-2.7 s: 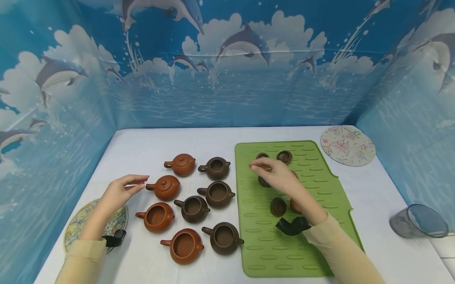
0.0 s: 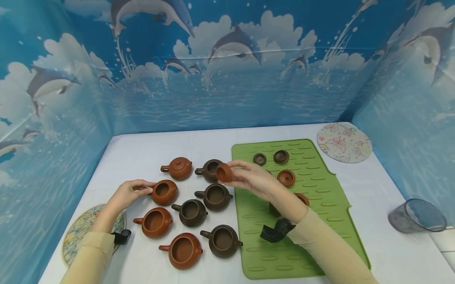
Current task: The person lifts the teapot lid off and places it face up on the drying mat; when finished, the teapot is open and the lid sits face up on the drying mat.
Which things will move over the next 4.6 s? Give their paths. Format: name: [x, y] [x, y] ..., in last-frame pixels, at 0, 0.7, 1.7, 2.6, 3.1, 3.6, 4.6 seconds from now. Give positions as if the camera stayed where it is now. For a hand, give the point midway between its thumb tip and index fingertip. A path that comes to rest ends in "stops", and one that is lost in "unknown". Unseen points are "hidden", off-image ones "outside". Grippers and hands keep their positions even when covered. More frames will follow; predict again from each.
red-brown clay teapot lid: [224, 173] [284, 178] [302, 157] stops
left hand: [162, 188] [162, 188] [162, 188] [161, 188] [162, 171] [176, 163] [178, 165]
right hand: [233, 170] [294, 173] [311, 150] [312, 147] [265, 141] [195, 152] [183, 164]

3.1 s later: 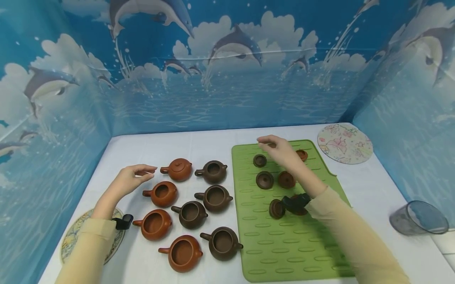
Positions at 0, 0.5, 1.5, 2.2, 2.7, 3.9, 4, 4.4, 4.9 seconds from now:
red-brown clay teapot lid: [180, 166] [180, 166] [177, 166] [174, 165] [205, 171] [297, 180] [307, 179] [317, 177] [309, 179]
left hand: [162, 172] [175, 164] stops
right hand: [265, 142] [195, 153] [182, 165] [182, 163] [214, 169] [309, 175] [317, 173] [327, 172] [316, 173]

